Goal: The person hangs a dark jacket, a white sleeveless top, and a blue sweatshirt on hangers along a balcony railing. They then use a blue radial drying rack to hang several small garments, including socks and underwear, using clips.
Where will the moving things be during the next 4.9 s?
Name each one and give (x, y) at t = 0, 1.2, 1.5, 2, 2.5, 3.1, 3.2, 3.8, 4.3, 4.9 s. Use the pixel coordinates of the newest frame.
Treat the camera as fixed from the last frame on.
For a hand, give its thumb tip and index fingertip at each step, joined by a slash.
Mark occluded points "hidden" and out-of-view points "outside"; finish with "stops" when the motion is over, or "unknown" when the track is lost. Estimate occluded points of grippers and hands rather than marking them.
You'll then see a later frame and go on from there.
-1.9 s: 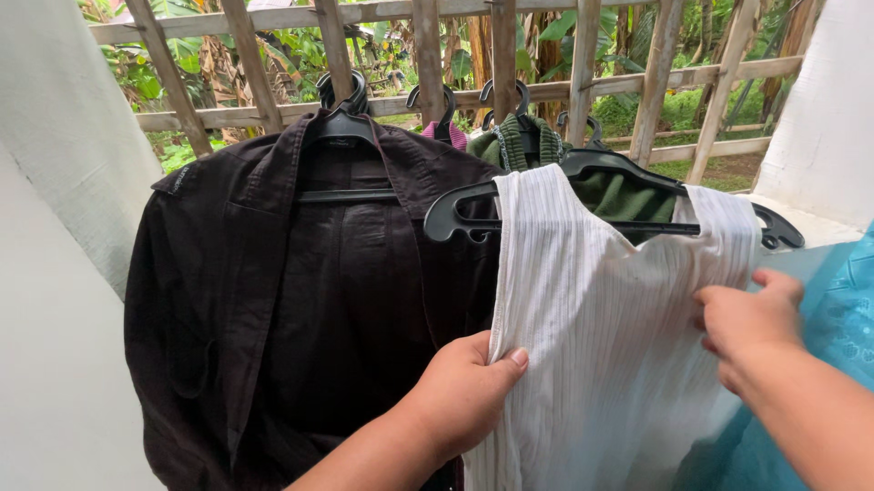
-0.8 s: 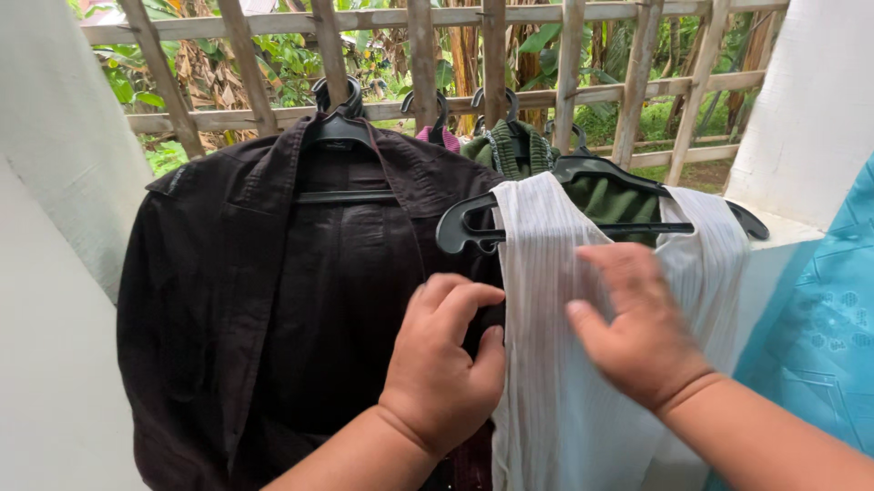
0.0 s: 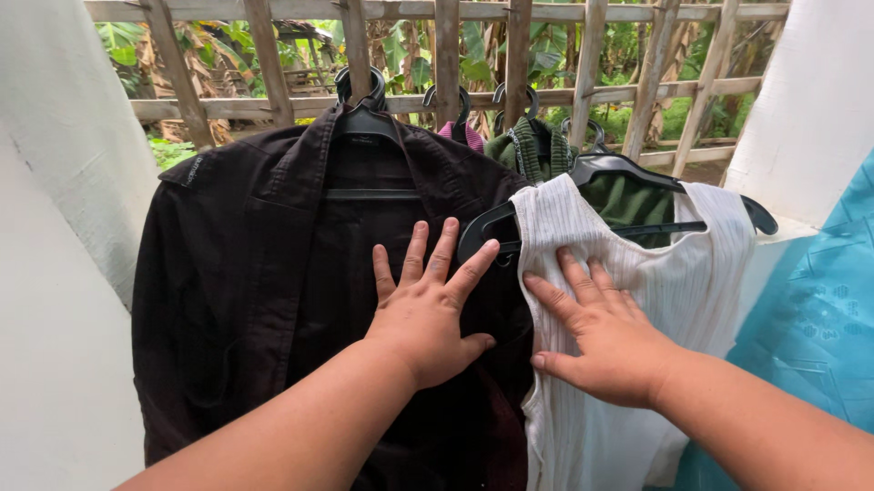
white sleeveless top: (621, 314) (612, 335) (611, 353) stops
left hand: (489, 346)/(496, 239) (461, 358)/(473, 260) (463, 362)/(476, 266) (497, 338)/(486, 231) outside/(835, 468) outside outside outside outside outside
right hand: (539, 362)/(528, 275) (513, 397)/(520, 291) (525, 426)/(534, 320) outside/(681, 398) outside outside outside outside outside outside

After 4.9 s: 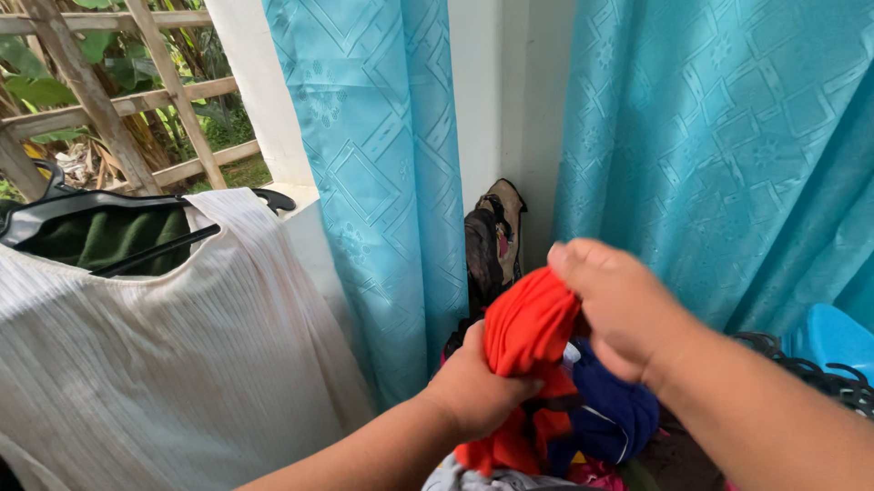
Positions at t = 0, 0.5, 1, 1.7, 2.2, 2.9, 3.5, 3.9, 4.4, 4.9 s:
red-orange garment with dark trim: (526, 348) (537, 342) (530, 340) (502, 351) (501, 363) (495, 386) (531, 414) (483, 449) stops
navy pants with white piping: (610, 409) (610, 409) (610, 409) (610, 409) (610, 409) (607, 384) (688, 352) (629, 332) (561, 306) (600, 284)
left hand: (539, 385)/(500, 330) (488, 275)/(523, 281) (518, 300)/(528, 292) (466, 305)/(474, 297) (474, 328)/(479, 321) (504, 351)/(486, 342) (594, 389)/(544, 312) (590, 335)/(606, 331) (530, 249)/(568, 259) (539, 290)/(573, 281)
right hand: (558, 252)/(544, 270) (576, 277)/(583, 267) (561, 272)/(547, 271) (620, 462)/(608, 439) (629, 446)/(624, 423) (631, 384)/(639, 396) (824, 264)/(814, 281) (758, 249)/(690, 236) (624, 389)/(619, 301) (689, 227)/(683, 214)

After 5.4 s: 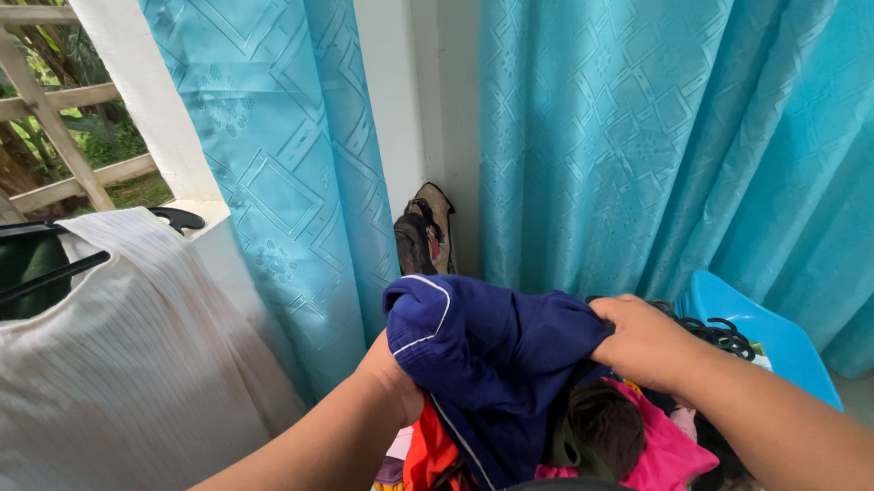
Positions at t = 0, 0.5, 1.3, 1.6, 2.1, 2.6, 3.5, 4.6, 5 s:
navy pants with white piping: (492, 355) (494, 345) (467, 271) (449, 271) (488, 266) (479, 313) (569, 303) (560, 416) (571, 438)
left hand: (442, 307)/(470, 311) (494, 320)/(517, 329) (456, 245)/(516, 246) (387, 236)/(478, 227) (356, 276)/(404, 287) (387, 220)/(448, 230) (437, 209)/(463, 229) (495, 354)/(489, 324) (541, 365)/(531, 337)
right hand: (569, 338)/(576, 344) (541, 275)/(517, 265) (525, 392)/(548, 326) (562, 317)/(553, 303) (615, 231)/(612, 207) (566, 328)/(580, 281) (723, 222)/(699, 228) (579, 441)/(583, 392) (632, 412)/(637, 402)

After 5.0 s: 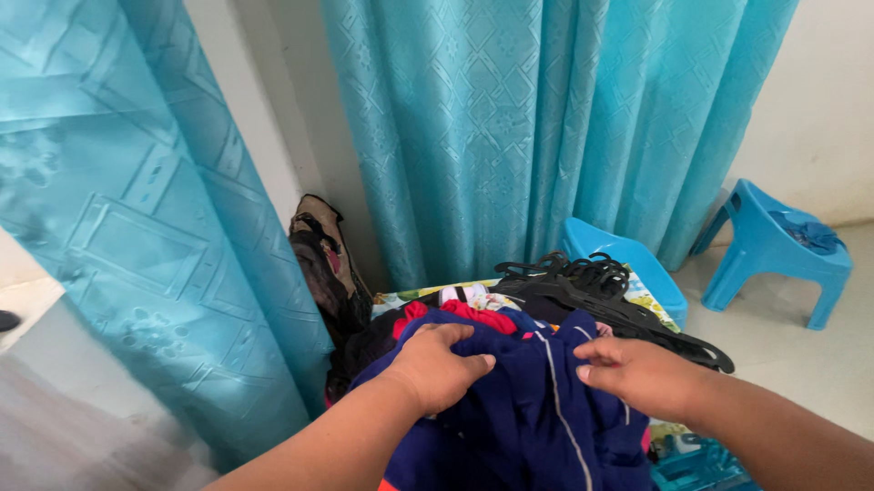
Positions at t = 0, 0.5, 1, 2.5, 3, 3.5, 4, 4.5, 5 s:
navy pants with white piping: (519, 409) (515, 434) stops
black plastic hanger: hidden hidden hidden (645, 328) (632, 270) (525, 210) (418, 210) (399, 207) (470, 211)
left hand: (489, 362)/(466, 333) (621, 373)/(593, 337) (700, 359)/(662, 324) (570, 319)/(549, 294) (540, 293)/(515, 275) (475, 212)/(483, 225) (364, 229)/(386, 229) (339, 239)/(360, 237) (414, 244)/(435, 249)
right hand: (578, 375)/(575, 361) (745, 413)/(739, 409) (789, 380)/(766, 380) (690, 329)/(686, 328) (672, 207)/(664, 206) (633, 110)/(617, 113) (586, 166)/(543, 151) (561, 216)/(536, 207) (524, 241)/(511, 249)

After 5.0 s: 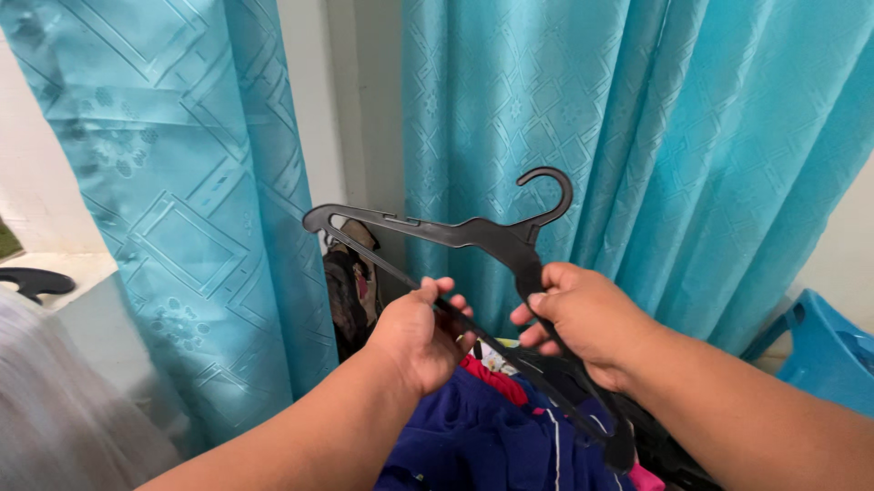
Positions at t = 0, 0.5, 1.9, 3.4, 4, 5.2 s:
navy pants with white piping: (485, 443) (489, 455) (500, 431) (523, 415) (467, 423) (478, 446)
black plastic hanger: (485, 259) (572, 289) (613, 295) (540, 271) (446, 252) (424, 313)
left hand: (429, 280)/(448, 288) (458, 384)/(452, 359) (431, 387)/(425, 386) (525, 268)/(515, 272) (418, 236)/(413, 253) (402, 316)/(402, 302)
right hand: (530, 295)/(518, 300) (625, 332)/(610, 332) (644, 293)/(668, 321) (520, 295)/(545, 304) (526, 354)/(505, 315) (635, 361)/(640, 347)

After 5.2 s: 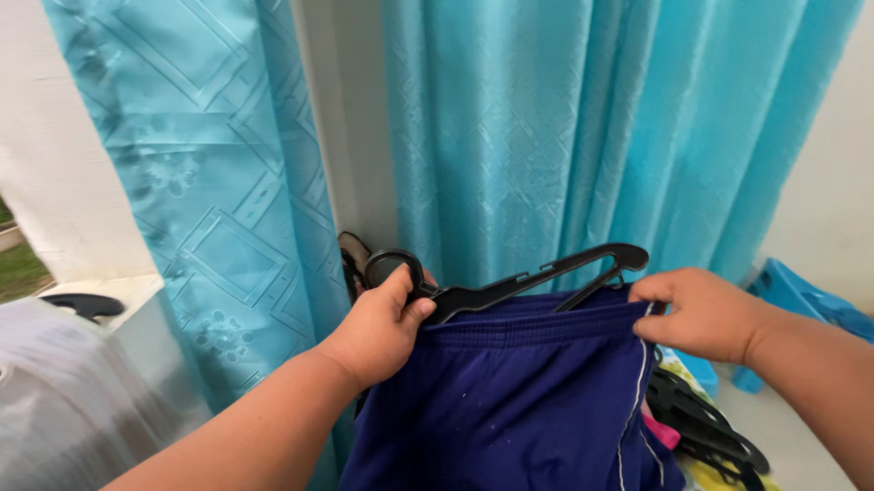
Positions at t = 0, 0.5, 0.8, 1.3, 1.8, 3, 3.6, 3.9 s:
navy pants with white piping: (512, 402) (536, 405) (585, 411) (654, 489) outside hidden hidden hidden
black plastic hanger: (451, 300) (505, 327) (580, 316) (607, 329) (366, 443) hidden hidden hidden
left hand: (432, 303)/(429, 292) (488, 331)/(490, 314) (569, 314)/(561, 287) (617, 327)/(601, 305) outside/(199, 421) unknown
right hand: (634, 328)/(637, 316) (681, 311)/(679, 297) (672, 320)/(676, 305) (679, 315)/(682, 302) (532, 400)/(493, 316) unknown

